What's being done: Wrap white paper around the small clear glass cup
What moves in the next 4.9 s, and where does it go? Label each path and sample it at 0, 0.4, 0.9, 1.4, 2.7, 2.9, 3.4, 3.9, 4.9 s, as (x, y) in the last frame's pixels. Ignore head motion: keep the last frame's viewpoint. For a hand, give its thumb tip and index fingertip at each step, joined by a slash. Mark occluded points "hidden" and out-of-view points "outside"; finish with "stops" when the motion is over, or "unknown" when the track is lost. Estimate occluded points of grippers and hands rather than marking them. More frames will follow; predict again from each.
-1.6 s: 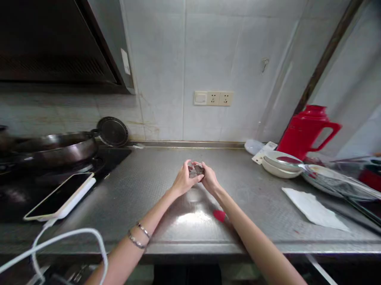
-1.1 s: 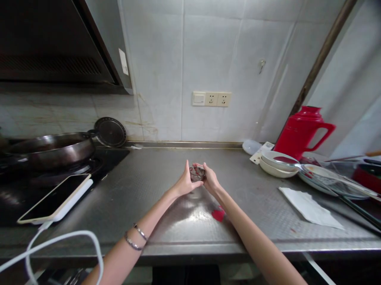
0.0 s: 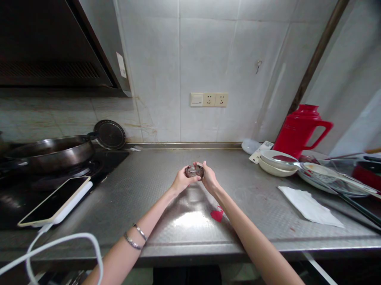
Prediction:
small folded white paper: hidden hidden hidden hidden hidden (197, 164) (203, 172) (200, 163) (199, 164)
left hand: (201, 177)/(195, 168) (202, 181)/(189, 166) (202, 181)/(195, 169) (202, 180)/(197, 166) (200, 178)/(189, 165) (199, 177)/(186, 163) (202, 181)/(194, 167) (203, 183)/(192, 164) (201, 181)/(191, 162)

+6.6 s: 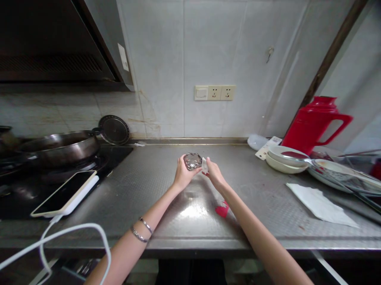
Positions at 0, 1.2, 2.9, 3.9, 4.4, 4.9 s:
small clear glass cup: (193, 162) (194, 162) (255, 178) stops
small folded white paper: (204, 165) (198, 178) stops
right hand: (207, 157)/(200, 165) (198, 170)/(195, 156) (264, 185)/(257, 172) (266, 171)/(263, 161) (224, 157)/(221, 153) (211, 172)/(209, 167)

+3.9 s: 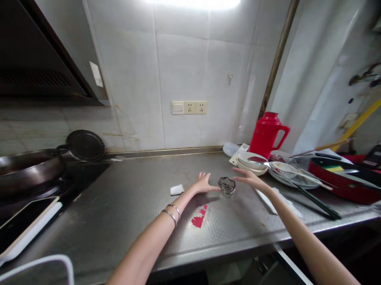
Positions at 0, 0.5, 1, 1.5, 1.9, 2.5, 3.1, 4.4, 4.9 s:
small clear glass cup: (227, 186) (227, 186) (227, 186) (227, 186) (227, 186) (227, 186) (227, 185) (125, 184) (117, 190)
left hand: (220, 191)/(210, 175) (155, 178)/(153, 175) (146, 185)/(144, 181) (146, 186)/(145, 182) (146, 187)/(145, 182) (167, 183)/(167, 176) (231, 196)/(225, 181) (119, 195)/(122, 179) (109, 201)/(114, 185)
right hand: (233, 178)/(232, 169) (199, 168)/(197, 164) (189, 183)/(187, 178) (189, 184)/(187, 180) (190, 184)/(187, 179) (220, 180)/(219, 163) (232, 193)/(232, 172) (122, 196)/(130, 169) unknown

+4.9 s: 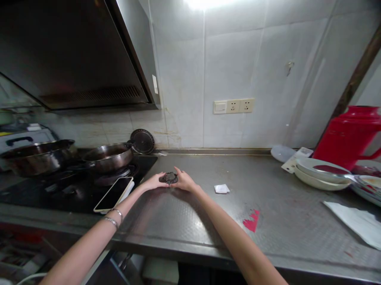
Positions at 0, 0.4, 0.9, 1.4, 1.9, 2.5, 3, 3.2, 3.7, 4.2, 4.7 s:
small folded white paper: (221, 188) (221, 188) (221, 188) (221, 188) (221, 188) (221, 188) (220, 187) (220, 186) (219, 180) stops
left hand: (168, 186)/(168, 174) (168, 187)/(168, 175) (166, 188)/(165, 171) (196, 176)/(196, 171) (203, 176)/(200, 171) (204, 176)/(204, 173) (220, 192)/(217, 183) (219, 190)/(219, 184) (222, 187)/(221, 176) (220, 183)/(220, 182) (213, 173)/(212, 171)

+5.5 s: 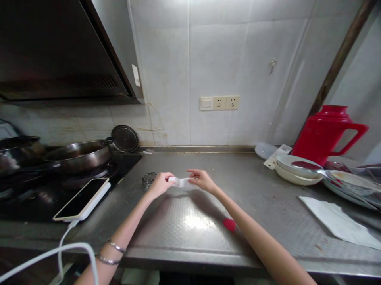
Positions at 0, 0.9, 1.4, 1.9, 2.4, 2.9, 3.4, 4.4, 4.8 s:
small clear glass cup: (149, 180) (149, 180) (149, 180) (149, 180) (149, 180) (149, 179) (149, 179) (204, 178) (205, 180)
small folded white paper: (180, 182) (150, 186) (150, 186) (150, 185) (150, 185) (150, 184) (151, 183) (204, 183) (204, 185)
left hand: (174, 183)/(176, 181) (150, 192)/(142, 180) (152, 188)/(148, 180) (149, 188)/(149, 181) (148, 190)/(150, 179) (146, 188)/(149, 179) (147, 188)/(148, 180) (202, 187)/(201, 176) (201, 189)/(200, 178)
right hand: (188, 181)/(185, 172) (159, 181)/(154, 174) (158, 184)/(155, 181) (149, 191)/(153, 182) (148, 189)/(152, 181) (148, 190)/(153, 180) (147, 189)/(152, 178) (206, 185)/(205, 176) (205, 190)/(206, 178)

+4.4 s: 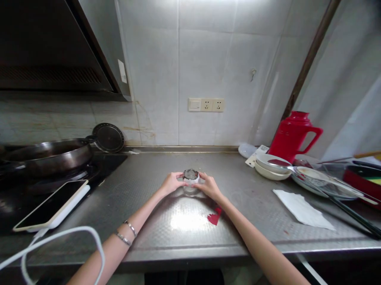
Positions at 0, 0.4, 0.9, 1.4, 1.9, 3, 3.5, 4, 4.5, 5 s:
small folded white paper: (191, 181) (191, 184) (190, 185) (190, 186) (190, 187) (196, 189) (195, 178) (193, 179) (195, 169) (191, 176)
left hand: (189, 185)/(188, 174) (188, 187)/(187, 177) (188, 190)/(188, 180) (188, 191)/(189, 181) (188, 191)/(189, 181) (180, 177)/(178, 170) (193, 182)/(192, 177) (192, 179)/(194, 179) (189, 179)/(184, 168) (195, 192)/(187, 174)
right hand: (193, 183)/(192, 175) (192, 188)/(193, 177) (191, 190)/(192, 178) (190, 191)/(192, 180) (191, 192)/(193, 180) (202, 186)/(203, 185) (199, 177)/(200, 178) (195, 179)/(195, 173) (198, 170)/(196, 170) (197, 179)/(189, 179)

